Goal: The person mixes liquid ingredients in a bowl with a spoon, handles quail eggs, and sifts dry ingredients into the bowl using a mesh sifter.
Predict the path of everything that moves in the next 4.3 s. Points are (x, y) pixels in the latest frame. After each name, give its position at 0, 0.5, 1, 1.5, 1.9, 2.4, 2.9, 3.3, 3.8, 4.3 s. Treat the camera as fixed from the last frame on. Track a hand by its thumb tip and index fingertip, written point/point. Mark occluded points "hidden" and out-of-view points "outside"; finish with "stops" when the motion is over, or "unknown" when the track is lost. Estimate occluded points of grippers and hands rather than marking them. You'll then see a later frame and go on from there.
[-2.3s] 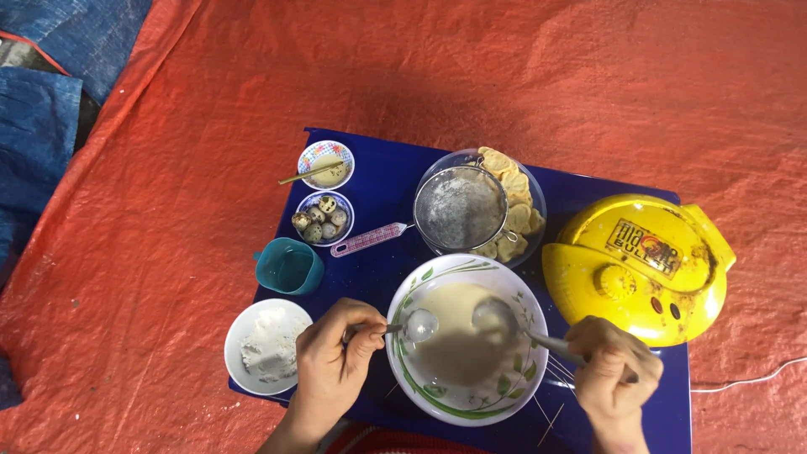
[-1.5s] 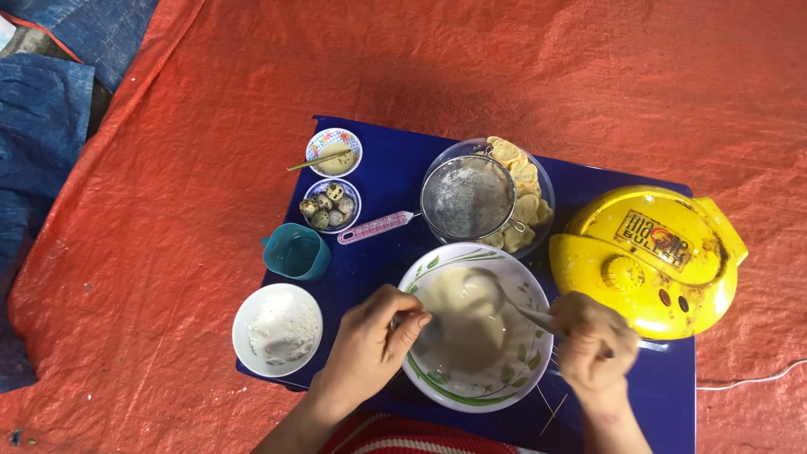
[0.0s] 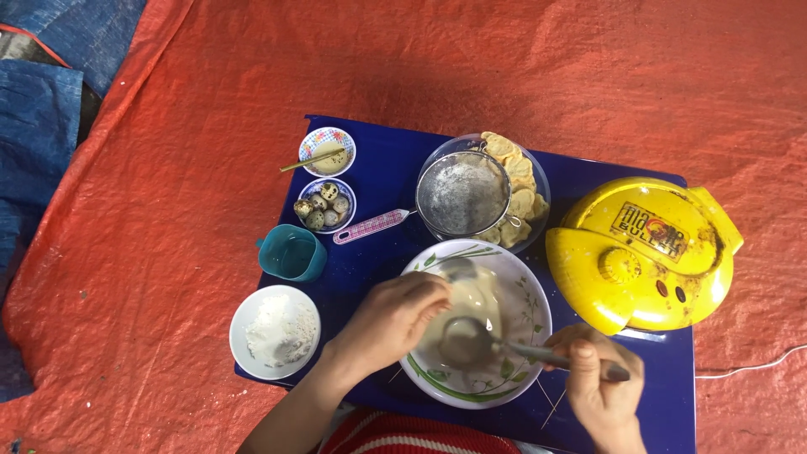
small metal spoon: (451, 275) (436, 360) (442, 296) (412, 322) (451, 370) (437, 301) (408, 316) (456, 360) (476, 310) (406, 322)
metal ladle with dark handle: (523, 351) (497, 317) (548, 353) (541, 337) (494, 328) (542, 364) (534, 330) (499, 326) (519, 371) (525, 325)
left hand: (444, 306)/(444, 302) (427, 356)/(421, 362) (448, 337)/(440, 334) (411, 345)/(399, 350) (445, 392)/(436, 386) (437, 335)/(432, 332) (401, 332)/(396, 336) (446, 377)/(441, 375) (462, 333)/(464, 326) (411, 346)/(411, 345)
right hand: (580, 343)/(556, 358) (544, 315)/(527, 328) (602, 354)/(574, 369) (584, 336)/(563, 341) (530, 335)/(520, 348) (598, 360)/(568, 380) (577, 332)/(555, 333) (545, 331)/(531, 339) (570, 372)/(548, 384) (568, 343)/(546, 343)

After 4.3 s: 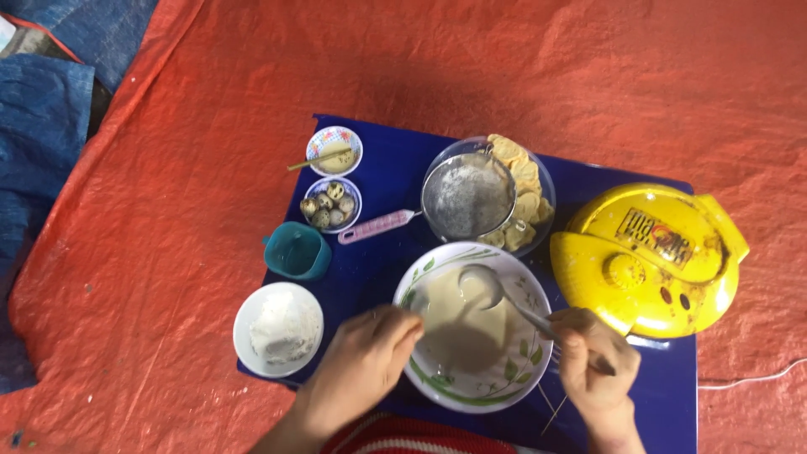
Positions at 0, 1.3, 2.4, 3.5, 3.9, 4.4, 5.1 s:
small metal spoon: (415, 310) (414, 315) (420, 332) (412, 349) (415, 316) (439, 293) (405, 312)
metal ladle with dark handle: (530, 317) (518, 322) (518, 327) (527, 332) (547, 339) (533, 361) (544, 336)
left hand: (419, 334)/(419, 332) (409, 336)/(410, 331) (410, 348)/(411, 340) (410, 360)/(402, 360) (410, 328)/(408, 326) (431, 322)/(439, 315) (396, 325)/(402, 314)
right hand: (572, 334)/(550, 335) (555, 347)/(540, 349) (557, 347)/(541, 354) (573, 351)/(552, 352) (596, 352)/(571, 348) (588, 361)/(557, 366) (588, 348)/(570, 347)

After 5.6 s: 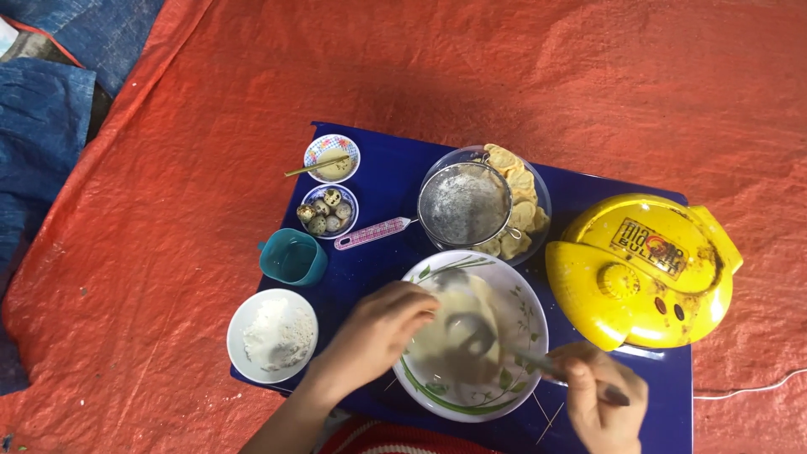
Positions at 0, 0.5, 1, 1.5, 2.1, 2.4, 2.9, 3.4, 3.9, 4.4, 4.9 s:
small metal spoon: (441, 285) (425, 351) (477, 329) (403, 328) (424, 302) (476, 320) (413, 340) (409, 325) (510, 314) (407, 320) (418, 306)
metal ladle with dark handle: (530, 362) (504, 325) (517, 375) (521, 327) (543, 353) (516, 376) (520, 330) (544, 348) (538, 375) (509, 343) (525, 346)
left hand: (430, 320)/(436, 310) (409, 352)/(418, 335) (460, 343)/(468, 334) (392, 342)/(396, 332) (408, 330)/(416, 318) (436, 342)/(470, 337) (400, 346)/(411, 333) (395, 315)/(401, 303) (491, 315)/(497, 308) (401, 337)/(406, 333) (405, 333)/(413, 325)
right hand: (573, 363)/(550, 370) (540, 339)/(532, 336) (568, 379)/(540, 391) (546, 349)/(535, 349) (577, 381)/(565, 383) (552, 402)/(539, 400) (538, 365)/(531, 352) (581, 378)/(559, 374) (579, 428)/(557, 408) (514, 400)/(519, 368) (541, 405)/(537, 369)

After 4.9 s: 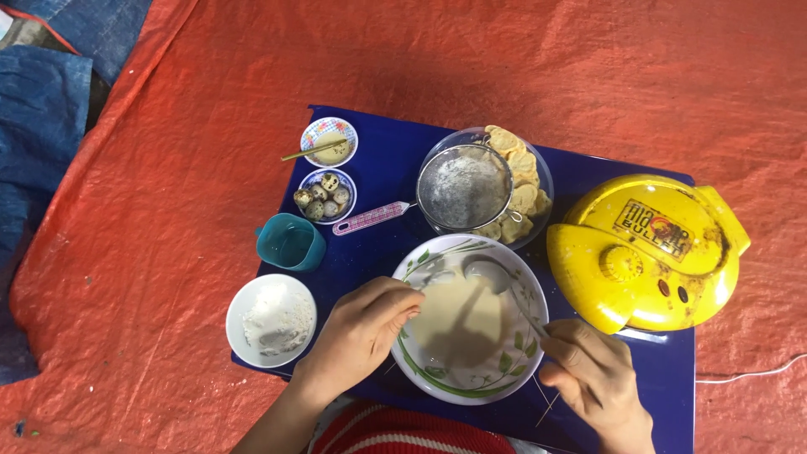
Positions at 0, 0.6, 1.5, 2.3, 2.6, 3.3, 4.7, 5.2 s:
small metal spoon: (426, 282) (417, 290) (412, 283) (425, 294) (426, 287) (524, 299) (440, 326) (438, 322)
metal ladle with dark handle: (533, 323) (518, 345) (554, 328) (528, 357) (554, 331) (540, 377) (518, 337) (558, 348)
left hand: (412, 310)/(421, 301) (389, 308)/(399, 295) (368, 314)/(381, 301) (393, 320)/(403, 306) (401, 320)/(413, 304) (508, 318)/(528, 303) (421, 330)/(434, 312) (421, 333)/(434, 317)
right hand: (549, 380)/(545, 346) (585, 344)/(540, 355) (582, 397)/(573, 374) (580, 376)/(555, 377) (576, 391)/(574, 362) (541, 407)/(545, 405) (521, 404)/(523, 368) (590, 389)/(576, 378)

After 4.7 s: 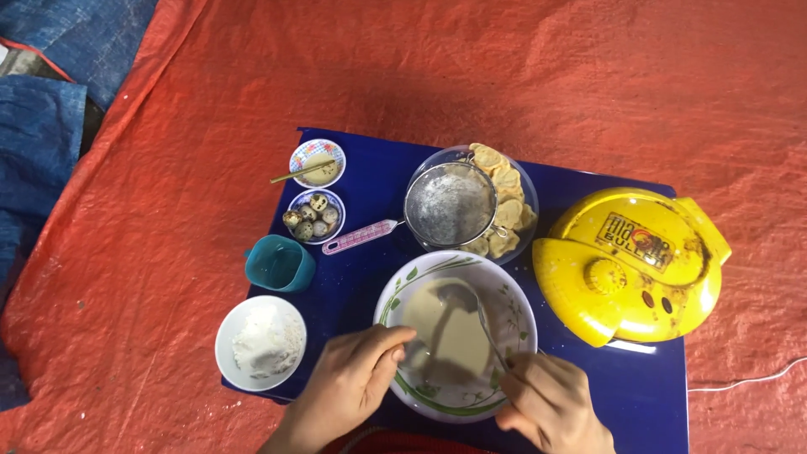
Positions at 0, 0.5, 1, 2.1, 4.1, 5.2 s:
small metal spoon: (419, 344) (416, 340) (405, 306) (398, 313) (350, 348) (386, 315)
metal ladle with dark handle: (496, 353) (531, 371) (528, 352) (525, 381) hidden (482, 347)
left hand: (399, 350)/(412, 331) (400, 352)/(412, 336) (372, 337)/(386, 320) (376, 342)/(389, 326) (289, 353)/(288, 332) (369, 348)/(374, 333)
right hand: (499, 422)/(503, 384) (566, 403)/(554, 393) (555, 383)/(544, 366) (537, 410)/(535, 405) unknown

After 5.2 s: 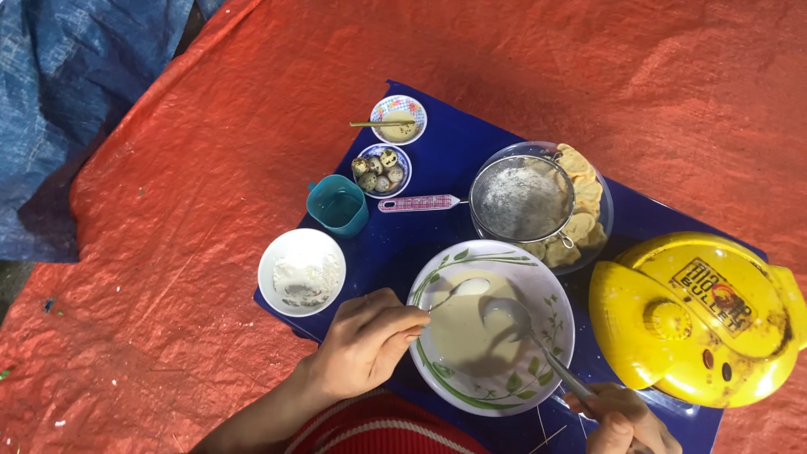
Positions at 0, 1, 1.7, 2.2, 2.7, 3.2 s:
small metal spoon: (444, 300) (438, 303) (459, 325) (455, 323) (455, 315) (462, 311)
metal ladle with dark handle: (557, 366) (573, 372) (569, 364) stops
mesh sifter with pink handle: (520, 199) (520, 199) (520, 199) (535, 207) (569, 171) (611, 204)
left hand: (415, 325)/(424, 313) (404, 319)/(411, 310) (423, 366)/(426, 359) (397, 354)/(419, 347) (403, 341)/(419, 340) (410, 341)/(414, 331)
right hand: (620, 405)/(584, 403) (673, 421)/(645, 409) (579, 278)/(601, 256) (445, 211)/(441, 214) (501, 200)/(471, 191) outside/(764, 191)

